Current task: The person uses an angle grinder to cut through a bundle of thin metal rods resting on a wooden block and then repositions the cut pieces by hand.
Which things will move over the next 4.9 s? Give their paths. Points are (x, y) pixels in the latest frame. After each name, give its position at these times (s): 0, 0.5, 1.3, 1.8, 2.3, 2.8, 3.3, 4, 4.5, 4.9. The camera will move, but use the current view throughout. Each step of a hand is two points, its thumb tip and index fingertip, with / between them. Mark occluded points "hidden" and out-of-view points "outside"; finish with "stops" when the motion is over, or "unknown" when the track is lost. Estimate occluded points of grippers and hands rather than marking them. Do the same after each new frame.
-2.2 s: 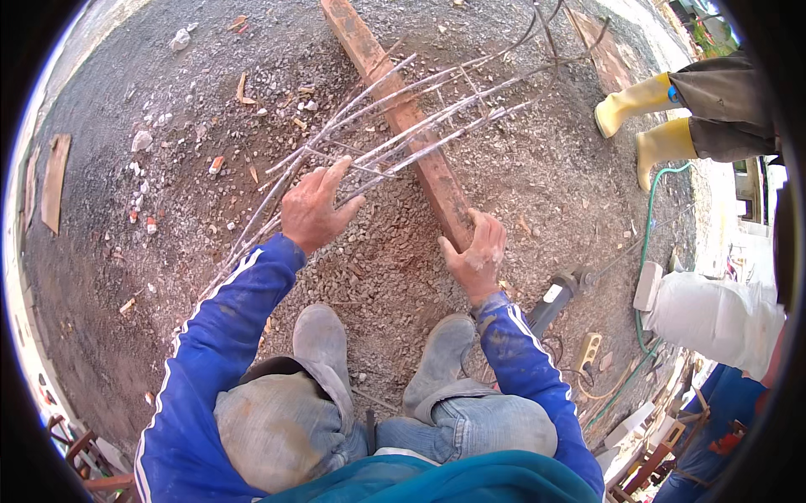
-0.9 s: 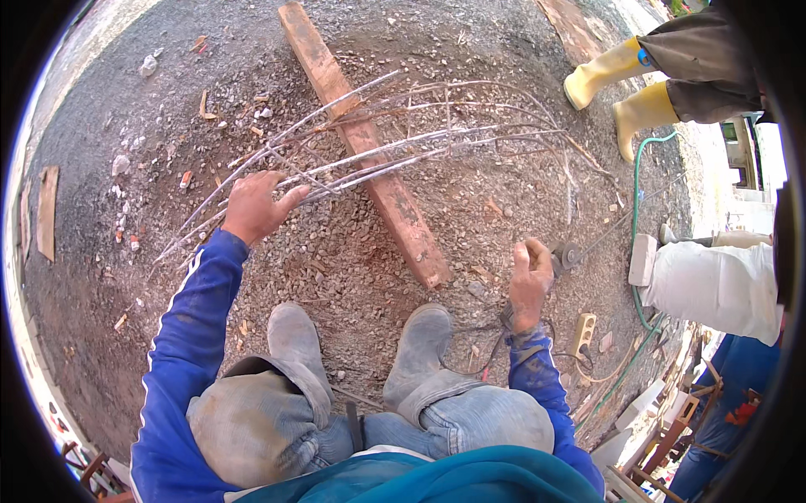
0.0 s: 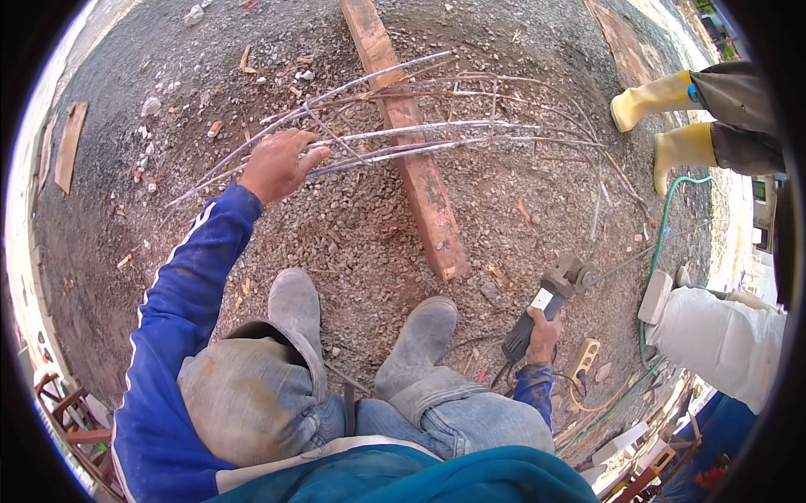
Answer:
bundle of thin metal rods: (397, 121) (408, 120) (405, 122) (380, 137) (380, 137) (380, 137) (380, 137) (384, 130) (401, 132) (394, 144)
angle grinder: (544, 304) (520, 280) (522, 285) (461, 225) (464, 248) (457, 246) (473, 238) (532, 267) (516, 293) (514, 301)
left hand: (328, 152)/(315, 140) (334, 147)/(314, 165) (336, 178)/(326, 162) (485, 314)/(469, 228) (467, 323)/(470, 237) (471, 315)/(452, 261) (480, 314)/(459, 259) (315, 125)/(302, 112) (311, 152)/(299, 162) (298, 139)/(302, 151)
right hand: (533, 308)/(540, 303) (500, 299)/(519, 282) (500, 301)/(518, 289) (478, 243)/(473, 240) (522, 233)/(473, 215) (516, 231)/(459, 219) (538, 230)/(475, 219) (553, 271)/(526, 258) (524, 294)/(517, 291) (517, 293)/(516, 292)

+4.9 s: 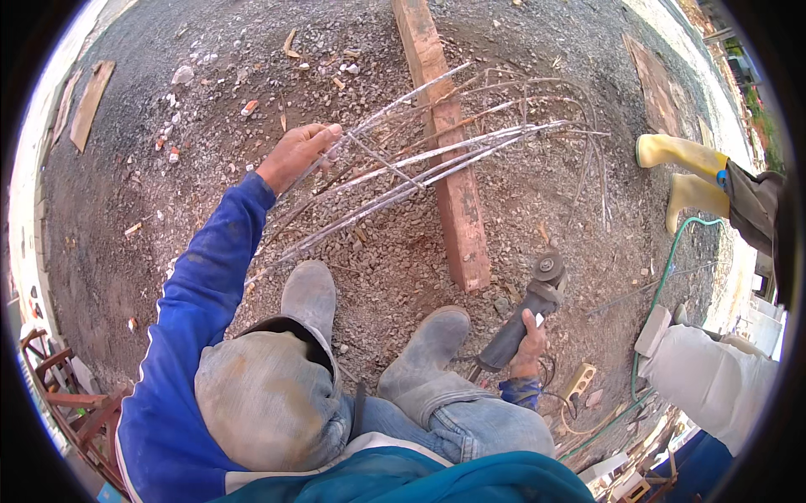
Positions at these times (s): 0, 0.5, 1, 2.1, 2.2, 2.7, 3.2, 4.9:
bundle of thin metal rods: (422, 148) (439, 142) (421, 145) (415, 167) (418, 175) (429, 176) (426, 168) (392, 194)
angle grinder: (525, 317) (515, 323) stops
left hand: (339, 131)/(339, 143) (352, 129)/(339, 144) (347, 110)/(352, 126) (383, 227)/(373, 134) (384, 239)/(383, 148) (385, 243)/(374, 161) (370, 209)/(362, 153) (269, 189)/(267, 196)
right hand: (528, 310)/(525, 309) (511, 322)/(515, 321) (509, 324)/(529, 324) (432, 185)/(467, 175) (438, 207)/(474, 203) (459, 193)/(492, 183) (463, 167)/(489, 156) (511, 215)/(523, 206)

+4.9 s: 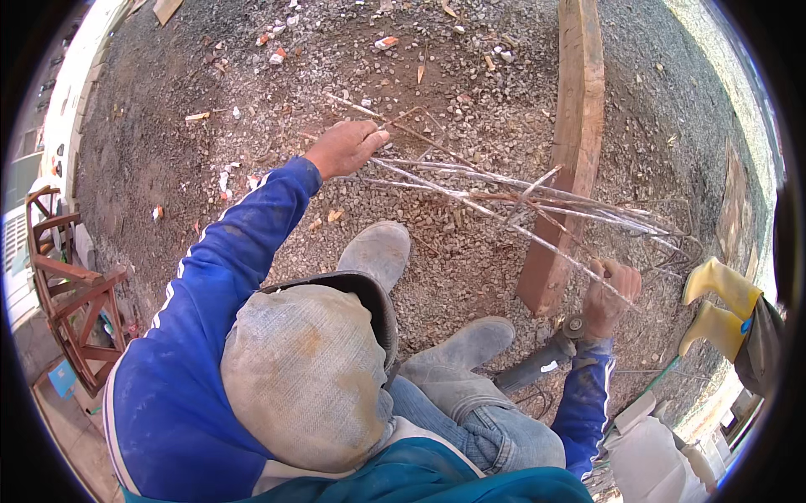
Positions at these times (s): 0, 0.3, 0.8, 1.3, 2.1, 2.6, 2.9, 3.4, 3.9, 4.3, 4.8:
bundle of thin metal rods: (504, 195) (504, 192) (543, 136) (523, 155) (502, 158) (502, 158) (502, 158) (447, 140) (448, 142) (442, 142) (456, 143)
angle grinder: (542, 360) (542, 360) (542, 360) (545, 359) (570, 310) (485, 229) (500, 244) (409, 238) (377, 228) (375, 226) (428, 281)
left hand: (382, 133)/(373, 138) (383, 135)/(372, 147) (405, 61)/(420, 108) (399, 145)/(397, 133) (491, 355)/(509, 311) (463, 306)/(454, 253) (476, 306)/(472, 246) (352, 96)/(347, 82) (382, 112)/(373, 111) (378, 117)/(373, 121) (329, 103)/(325, 104)
right hand: (596, 264)/(609, 262) (606, 294)/(637, 293) (599, 338)/(610, 350) (552, 355)/(544, 359) (561, 294)/(568, 277) (547, 204)/(485, 193) (552, 204)/(499, 202) (442, 215)/(471, 199) (434, 217)/(466, 210) (436, 220)/(466, 214) (483, 262)/(514, 247)

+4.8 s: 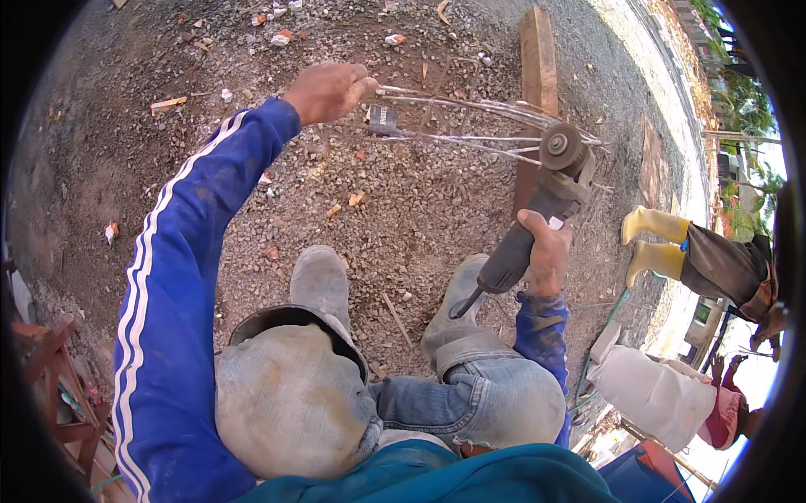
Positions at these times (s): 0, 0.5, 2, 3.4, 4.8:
bundle of thin metal rods: (491, 128) (514, 176) (534, 170) (557, 169) (543, 165)
angle grinder: (539, 216) (538, 214) (557, 245) (608, 251) (601, 249)
single rusty metal rod: hidden hidden (435, 124) (276, 87) (276, 87)
left hand: (373, 85)/(358, 88) (469, 164)/(453, 164) (366, 111)/(356, 106) (547, 153)/(536, 146) (555, 148)/(552, 157)
right hand: (522, 214)/(535, 203) (517, 214)/(529, 207) (543, 242)/(551, 237) (591, 251)/(589, 249) (584, 250)/(582, 249)

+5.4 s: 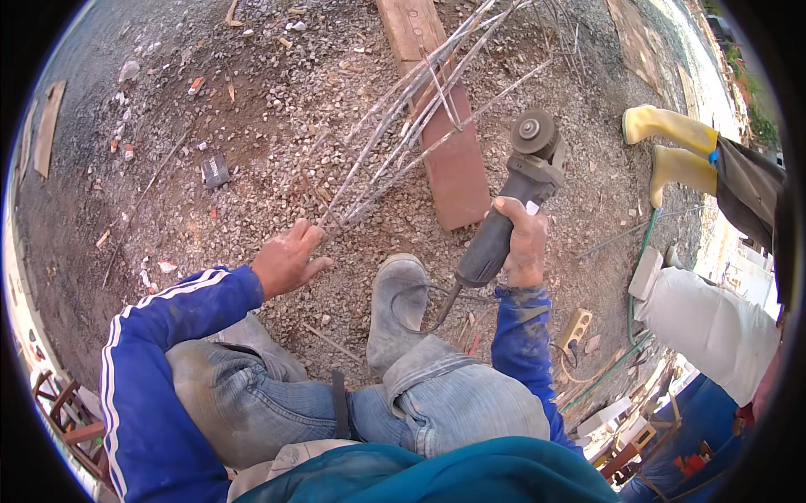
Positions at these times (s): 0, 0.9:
angle grinder: (514, 201) (481, 193)
right hand: (504, 199)/(503, 201) (463, 194)/(474, 191)

